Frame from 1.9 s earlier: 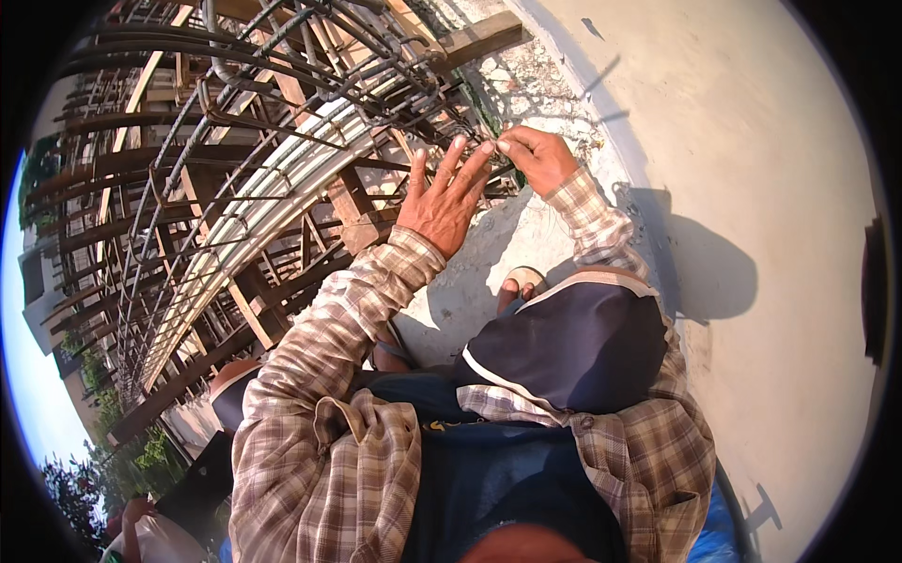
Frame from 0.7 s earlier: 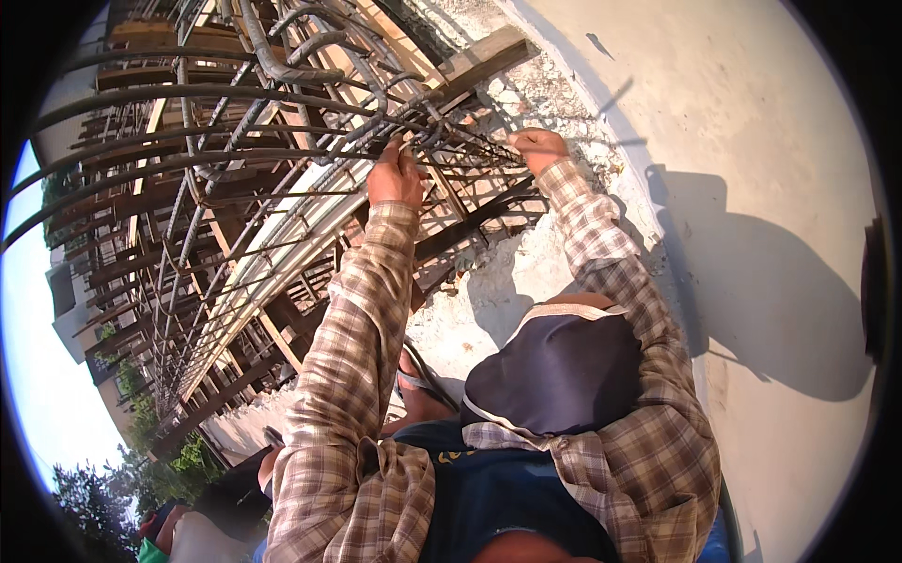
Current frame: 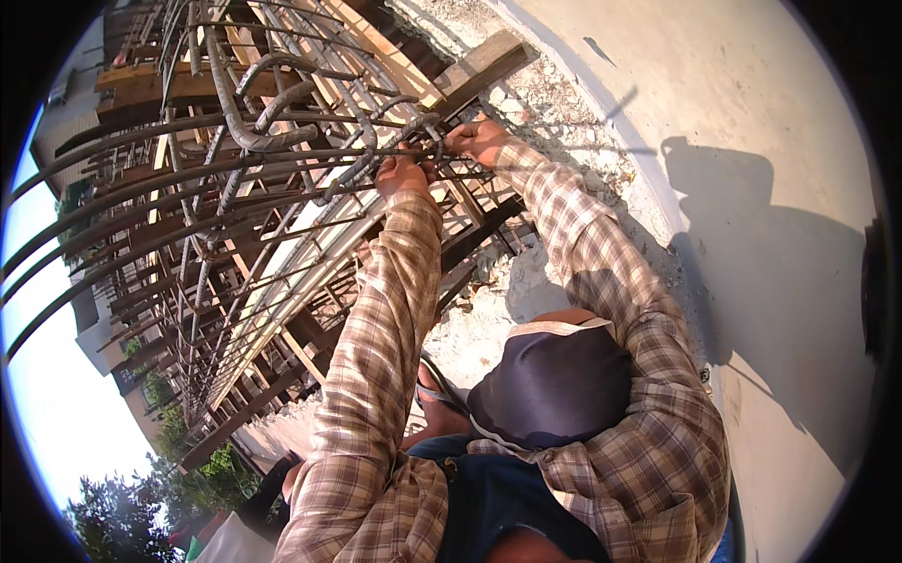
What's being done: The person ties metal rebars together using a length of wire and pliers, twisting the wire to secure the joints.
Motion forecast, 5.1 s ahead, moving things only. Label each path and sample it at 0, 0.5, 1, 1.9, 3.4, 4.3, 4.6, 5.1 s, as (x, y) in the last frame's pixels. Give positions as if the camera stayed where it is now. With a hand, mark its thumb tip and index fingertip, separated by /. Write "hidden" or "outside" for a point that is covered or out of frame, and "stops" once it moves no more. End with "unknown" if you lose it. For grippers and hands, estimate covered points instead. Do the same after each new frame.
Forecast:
pliers with black and orange handles: hidden hidden hidden hidden (649, 337) (497, 178) (503, 173) (504, 209)
thin metal tie wire: (433, 146) (432, 159) (466, 167) (464, 167) (437, 184) (445, 180) (448, 183) (458, 187)
left hand: (402, 143)/(414, 147) (445, 184)/(440, 163) (476, 185)/(485, 187) (450, 177)/(457, 172) (453, 196)/(459, 181) (443, 207)/(451, 196) (447, 210)/(455, 196) (463, 202)/(471, 194)
right hand: (445, 145)/(446, 143) (439, 158)/(441, 163) (460, 148)/(455, 150) (524, 342)/(519, 335) (685, 347)/(695, 326) (505, 198)/(511, 176) (516, 187)/(507, 164) (491, 214)/(493, 208)

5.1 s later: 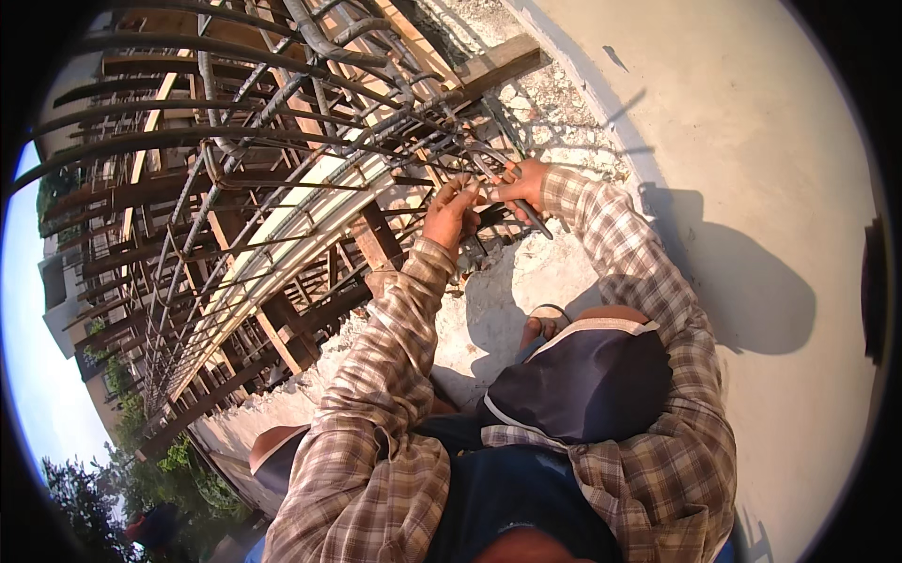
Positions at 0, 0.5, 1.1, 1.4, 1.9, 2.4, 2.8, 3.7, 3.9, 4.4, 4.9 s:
pliers with black and orange handles: (507, 194) (489, 217) (505, 194) (521, 183) (528, 219) (538, 249) (609, 253) hidden hidden hidden hidden
thin metal tie wire: (467, 167) (478, 150) (480, 145) (470, 146) (497, 142) hidden hidden hidden hidden hidden hidden
left hand: (472, 181)/(476, 177) (483, 149)/(496, 160) (492, 143)/(501, 155) (477, 141)/(490, 156) (513, 141)/(495, 159) (533, 189)/(530, 204) (502, 264)/(499, 258) (515, 329)/(523, 317) (519, 339)/(516, 328) (509, 332)/(505, 322) (479, 329)/(477, 325)
right hand: (495, 197)/(496, 193) (471, 209)/(475, 208) (512, 215)/(512, 227) (527, 213)/(533, 193) (521, 235)/(523, 237) (520, 257)/(518, 258) (592, 284)/(590, 279) (483, 262)/(474, 284) (485, 297)/(475, 289) (495, 304)/(471, 274) (497, 316)/(495, 310)

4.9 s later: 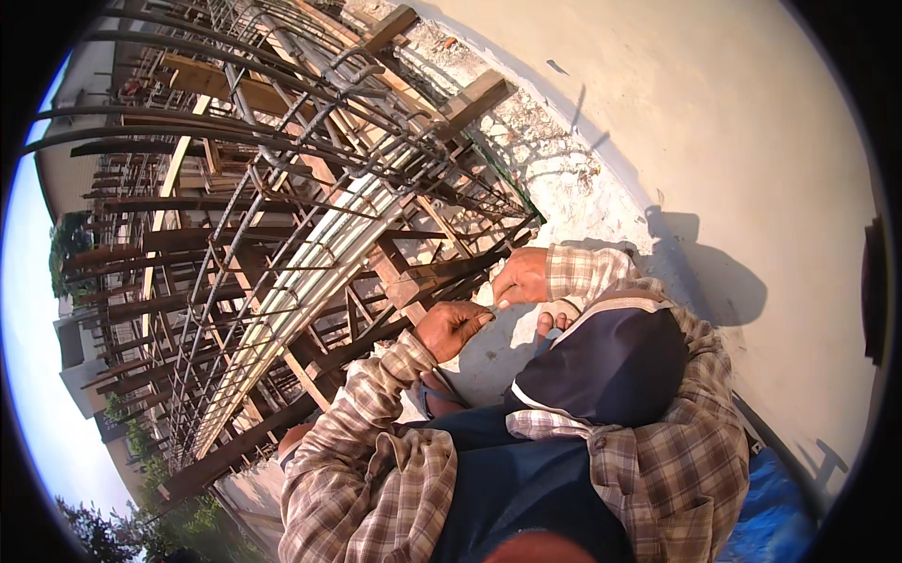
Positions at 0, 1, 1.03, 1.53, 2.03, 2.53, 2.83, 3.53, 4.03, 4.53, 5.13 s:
pliers with black and orange handles: hidden (639, 267) (640, 268) (661, 204) outside hidden hidden hidden hidden hidden hidden
left hand: (488, 317)/(488, 318) (203, 275)/(200, 271) (197, 273)/(193, 269) (218, 263)/(210, 261) (201, 336)/(206, 335) (402, 552)/(406, 553) outside outside (220, 504)/(236, 510) (115, 393)/(131, 397) (92, 155)/(103, 169)
right hand: (504, 304)/(501, 302) (650, 289)/(660, 276) (652, 288)/(661, 275) (689, 252)/(695, 241) (360, 9)/(438, 3) unknown

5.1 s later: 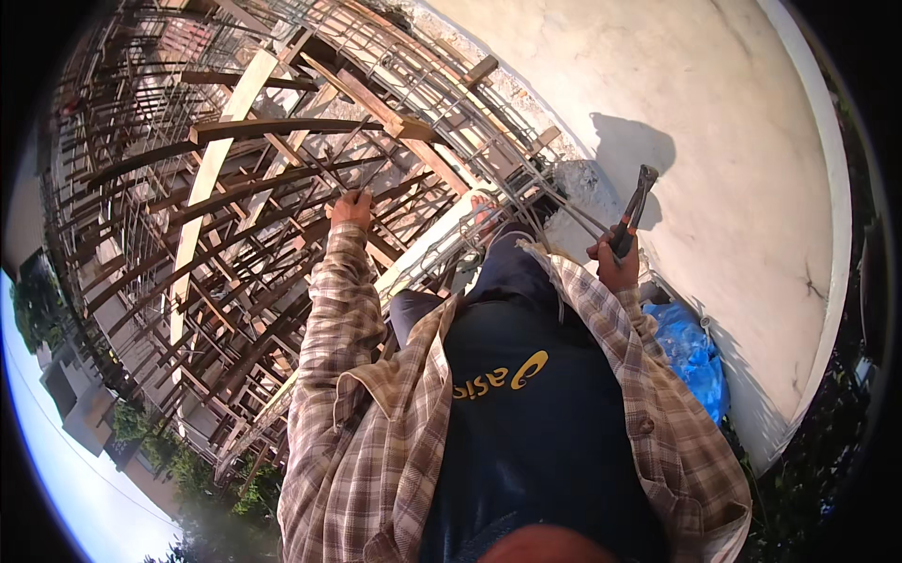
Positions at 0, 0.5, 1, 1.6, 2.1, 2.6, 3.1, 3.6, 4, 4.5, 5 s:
pliers with black and orange handles: (630, 220) (630, 225) (625, 230) (621, 278) (552, 326) (496, 179) (552, 187) (555, 190) (553, 188) stops
left hand: (372, 190)/(370, 197) (349, 149)/(344, 156) (407, 131)/(390, 126) (411, 134)/(413, 117) (417, 130)/(410, 119) (417, 125)/(407, 122) (425, 121)/(419, 121) (426, 122)/(418, 121) (421, 118)/(419, 116) stops
right hand: (606, 244)/(613, 230) (603, 244)/(612, 231) (596, 243)/(606, 232) (585, 272)/(595, 271) (546, 326)/(526, 329) (492, 203)/(513, 198) (545, 198)/(562, 203) (549, 201)/(564, 207) (546, 200)/(561, 205) stops

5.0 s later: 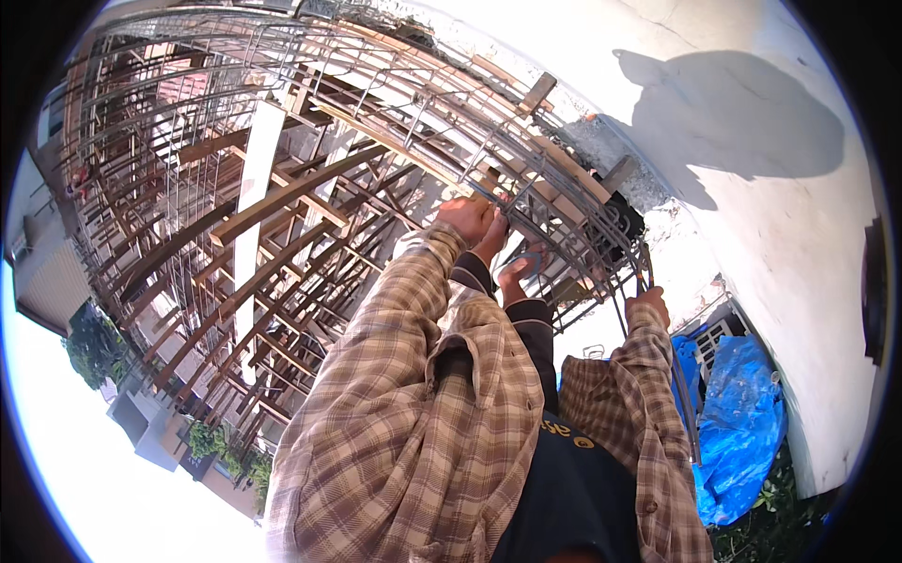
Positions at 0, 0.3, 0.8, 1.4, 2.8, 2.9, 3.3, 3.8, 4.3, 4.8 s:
pliers with black and orange handles: (645, 274) (646, 275) (646, 275) (652, 275) (657, 288) (659, 287) (627, 272) (576, 251) (515, 229) (525, 270)
left hand: (493, 211)/(485, 211) (493, 210)/(486, 210) (494, 211)/(486, 209) (459, 116)/(449, 111) (398, 75)/(377, 64) (394, 67)/(379, 66) (398, 30)/(384, 50) (453, 57)/(435, 66) (474, 128)/(478, 114) (479, 132)/(480, 119)
right hand: (636, 299)/(654, 298) (638, 298)/(656, 295) (636, 294)/(653, 292) (640, 295)/(652, 297) (649, 308)/(664, 305) (651, 304)/(666, 301) (648, 302)/(664, 305) (651, 294)/(664, 297) (496, 221)/(499, 237) (516, 257)/(512, 256)

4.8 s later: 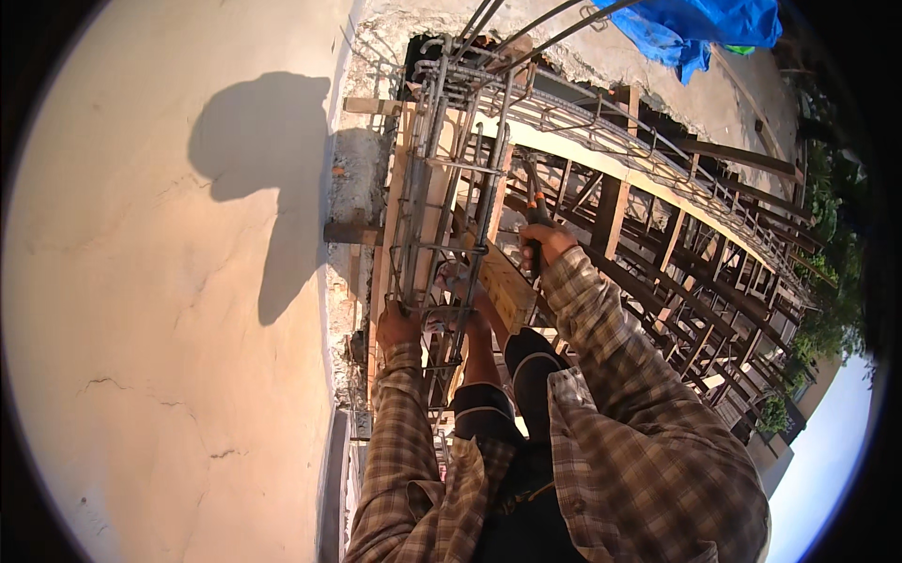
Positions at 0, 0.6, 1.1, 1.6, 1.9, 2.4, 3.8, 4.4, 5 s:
pliers with black and orange handles: (536, 205) (510, 178) (506, 151) (510, 151) (555, 158) (538, 137) (539, 234) (517, 229) (515, 233)
right hand: (525, 226)/(526, 227) (503, 201)/(510, 203) (527, 162)/(523, 164) (515, 168)/(514, 176) (556, 159)/(557, 163) (533, 149)/(535, 132) (520, 282)/(521, 265) (506, 278)/(511, 269) (496, 278)/(507, 276)

